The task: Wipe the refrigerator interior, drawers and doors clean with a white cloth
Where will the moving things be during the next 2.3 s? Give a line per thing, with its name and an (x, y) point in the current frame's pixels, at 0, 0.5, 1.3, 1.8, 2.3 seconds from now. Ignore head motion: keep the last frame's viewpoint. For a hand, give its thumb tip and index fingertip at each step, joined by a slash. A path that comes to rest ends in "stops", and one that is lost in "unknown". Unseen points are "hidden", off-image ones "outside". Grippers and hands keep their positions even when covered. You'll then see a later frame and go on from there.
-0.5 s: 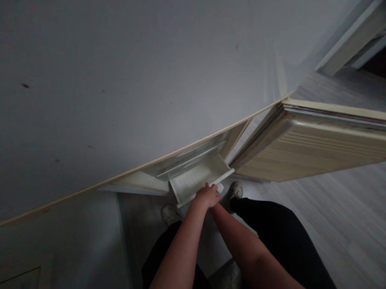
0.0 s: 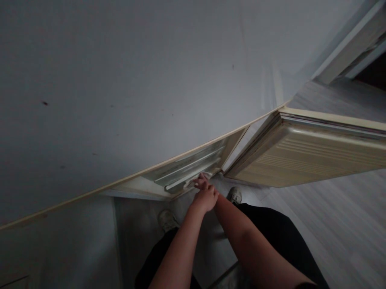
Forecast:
white cloth: hidden (206, 183) (204, 176) (210, 176) (212, 173)
left hand: (218, 193)/(215, 190) (207, 193)/(203, 185) (203, 173)/(202, 171) (211, 178)/(212, 180) (209, 174)/(208, 177)

